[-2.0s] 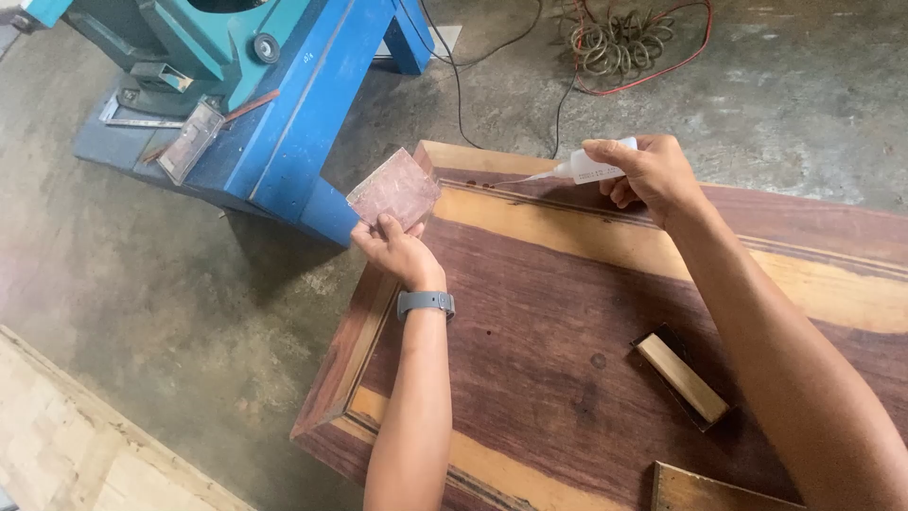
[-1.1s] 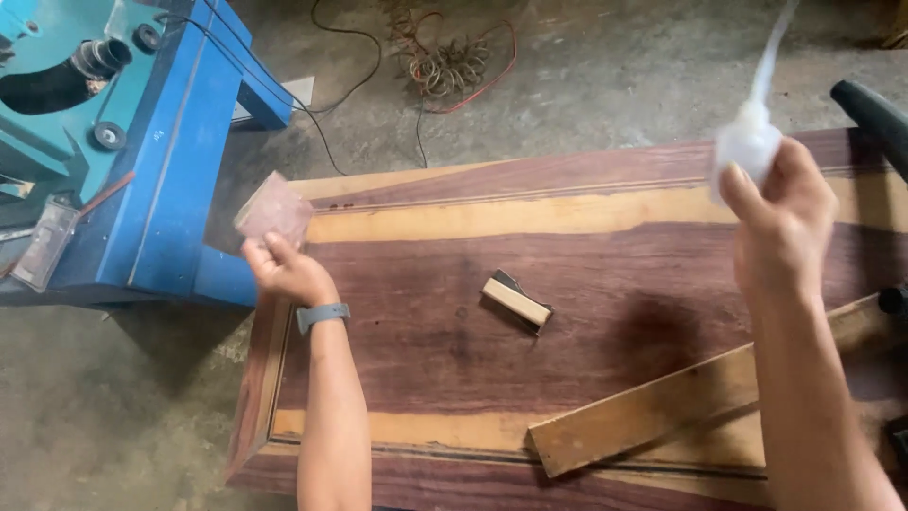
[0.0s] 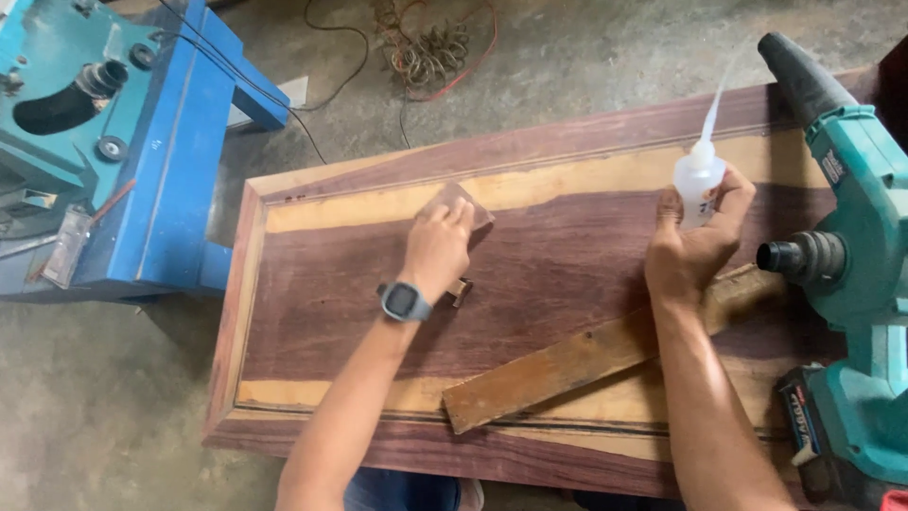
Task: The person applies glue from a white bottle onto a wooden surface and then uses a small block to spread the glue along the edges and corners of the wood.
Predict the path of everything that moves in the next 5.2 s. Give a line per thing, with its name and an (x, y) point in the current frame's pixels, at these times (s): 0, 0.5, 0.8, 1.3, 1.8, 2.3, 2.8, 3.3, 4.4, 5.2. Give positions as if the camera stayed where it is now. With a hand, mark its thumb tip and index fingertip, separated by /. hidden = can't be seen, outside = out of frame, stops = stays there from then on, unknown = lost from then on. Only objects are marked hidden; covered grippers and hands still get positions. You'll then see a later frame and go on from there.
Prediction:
white glue bottle with long nozzle: (698, 182) (697, 183) (704, 186) (703, 190) (701, 199) (659, 194) (497, 167) (471, 168) stops
brown sandpaper piece: (458, 210) (495, 197) (526, 202) (531, 212) (529, 209) (479, 243) (383, 225) (299, 203) (308, 204) (309, 205)
left hand: (452, 233)/(471, 206) (480, 225)/(510, 191) (537, 212)/(538, 192) (557, 230)/(543, 205) (563, 221)/(555, 218) (460, 261)/(500, 236) (380, 263)/(396, 229) (299, 224)/(295, 204) (309, 222)/(303, 206) (310, 222)/(304, 207)
right hand: (672, 192)/(710, 172) (674, 190)/(712, 170) (678, 199)/(710, 180) (681, 195)/(705, 177) (691, 193)/(707, 190) (645, 207)/(665, 171) (496, 161)/(504, 166) (462, 162)/(475, 168) stops

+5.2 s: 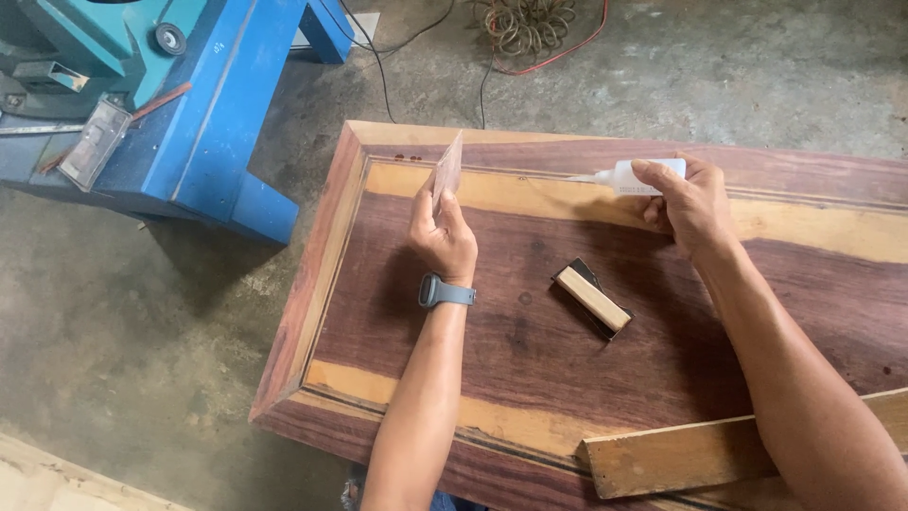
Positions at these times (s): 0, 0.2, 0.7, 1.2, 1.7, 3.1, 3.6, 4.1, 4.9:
white glue bottle with long nozzle: (644, 176) (643, 176) (642, 177) (644, 178) (691, 159) (703, 154) (735, 150) (737, 151) (728, 155)
brown sandpaper piece: (447, 172) (447, 172) (447, 171) (448, 172) (514, 160) (498, 161) (502, 161) (502, 201) (496, 203)
left hand: (441, 193)/(439, 172) (442, 192)/(440, 172) (441, 191)/(439, 172) (442, 192)/(440, 173) (503, 177)/(530, 152) (493, 201)/(516, 163) (495, 195)/(515, 162) (484, 233)/(521, 198) (494, 235)/(514, 202)
right hand: (636, 164)/(644, 175) (636, 165)/(643, 175) (636, 163)/(646, 176) (636, 164)/(645, 176) (708, 142)/(695, 156) (724, 134)/(702, 138) (767, 137)/(726, 131) (764, 143)/(729, 129) (755, 146)/(714, 131)

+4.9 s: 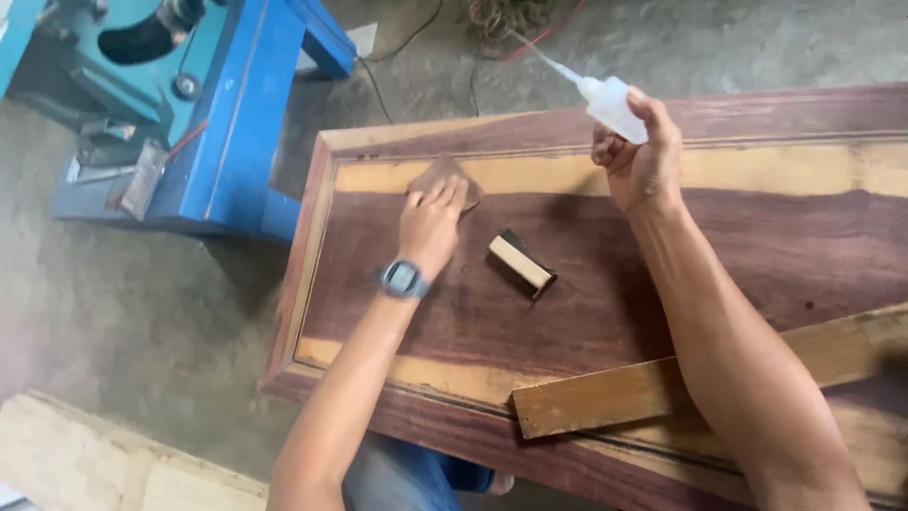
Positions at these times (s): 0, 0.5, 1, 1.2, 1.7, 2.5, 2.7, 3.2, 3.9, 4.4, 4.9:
brown sandpaper piece: (445, 185) (444, 151) (440, 147) (443, 180) (442, 168) (457, 190) (461, 167) (463, 155) (461, 190) (464, 192) (461, 164)
left hand: (447, 214)/(463, 182) (456, 168)/(462, 142) (456, 165)/(458, 149) (455, 200)/(461, 178) (462, 189)/(467, 168) (460, 215)/(473, 190) (464, 190)/(480, 158) (448, 176)/(483, 146) (441, 218)/(466, 155) (443, 225)/(470, 159) (451, 186)/(461, 146)
right hand: (631, 97)/(604, 89) (633, 102)/(603, 102) (634, 105)/(611, 94) (635, 99)/(612, 90) (634, 101)/(613, 92) (647, 99)/(624, 92) (644, 97)/(620, 94) (636, 106)/(613, 92) (628, 108)/(601, 93) (630, 107)/(600, 93) (635, 102)/(612, 92)

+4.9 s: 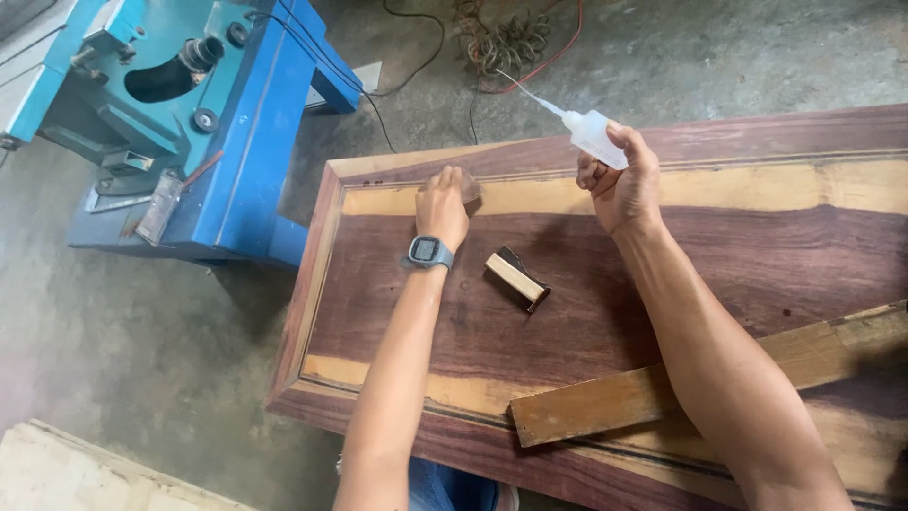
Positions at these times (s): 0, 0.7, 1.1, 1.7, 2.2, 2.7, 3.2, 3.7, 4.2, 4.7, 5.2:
white glue bottle with long nozzle: (597, 139) (591, 143) (593, 144) (590, 147) (591, 145) (592, 146) (597, 143) (521, 181) (412, 278) stops
brown sandpaper piece: (457, 186) (463, 216) (460, 212) (467, 204) (464, 197) (459, 196) (445, 250) (395, 194) (402, 184) (414, 188) (515, 193)
left hand: (448, 206)/(456, 169) (452, 228)/(468, 200) (449, 228)/(470, 200) (461, 212)/(473, 190) (458, 207)/(473, 178) (458, 207)/(469, 179) (421, 273)/(456, 238) (400, 208)/(406, 212) (409, 195)/(396, 188) (429, 199)/(418, 188) (359, 212)/(415, 200)
right hand: (612, 127)/(592, 119) (608, 130)/(586, 125) (610, 131)/(589, 124) (606, 135)/(585, 127) (609, 135)/(585, 125) (612, 133)/(590, 124) (621, 128)/(602, 124) (524, 210)/(530, 169) (417, 303)/(421, 262) (424, 193)/(435, 156) (504, 215)/(499, 212)

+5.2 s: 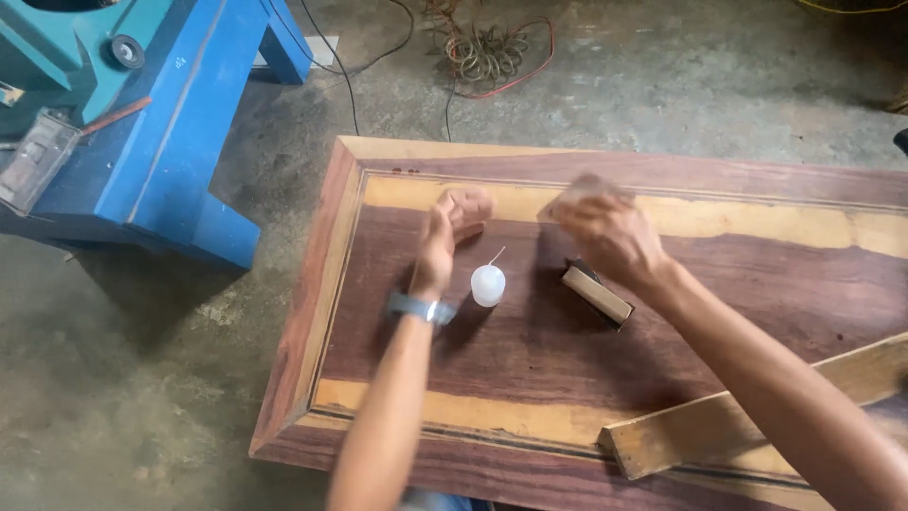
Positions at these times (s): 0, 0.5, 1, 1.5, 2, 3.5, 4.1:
white glue bottle with long nozzle: (488, 285) (488, 285) (463, 244) (355, 212) (317, 213) (293, 210) (290, 209)
brown sandpaper piece: (585, 202) (557, 205) (546, 208) (529, 204) (450, 149) (435, 159) (421, 165)
left hand: (427, 203)/(481, 197) (502, 318)/(513, 271) (489, 266)/(484, 239) (388, 204)/(348, 198) (337, 199)/(306, 203) (309, 187)/(299, 205) (302, 193)/(302, 201)
right hand: (570, 223)/(560, 219) (536, 234)/(522, 224) (530, 250)/(515, 235) (517, 236)/(512, 224) (429, 177)/(424, 167) (430, 188)/(419, 173) (424, 199)/(417, 208)

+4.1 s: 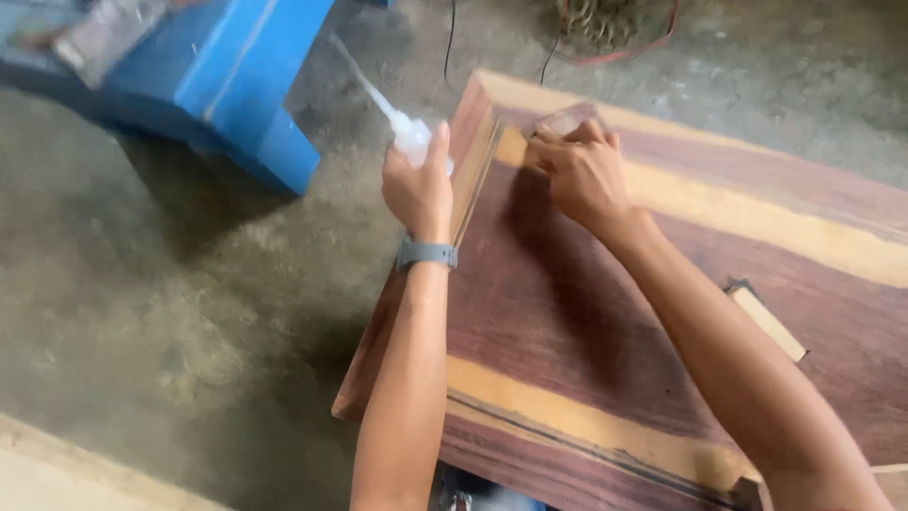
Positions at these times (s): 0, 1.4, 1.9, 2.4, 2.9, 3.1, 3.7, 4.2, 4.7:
brown sandpaper piece: (566, 125) (580, 125) (576, 109) (600, 114) (609, 117) (545, 86) (552, 91) (543, 88) (539, 87)
left hand: (439, 127)/(426, 136) (455, 126)/(422, 139) (452, 130)/(430, 136) (448, 129)/(424, 134) (449, 131)/(426, 136) (453, 131)/(428, 136) (456, 130)/(430, 136) (464, 126)/(424, 141) (464, 126)/(427, 143)
right hand: (557, 166)/(545, 174) (569, 160)/(562, 166) (586, 142)/(550, 133) (587, 153)/(563, 143) (597, 158)/(575, 156) (550, 121)/(515, 123) (571, 133)/(538, 136) (523, 131)/(520, 130) (526, 128)/(520, 133)

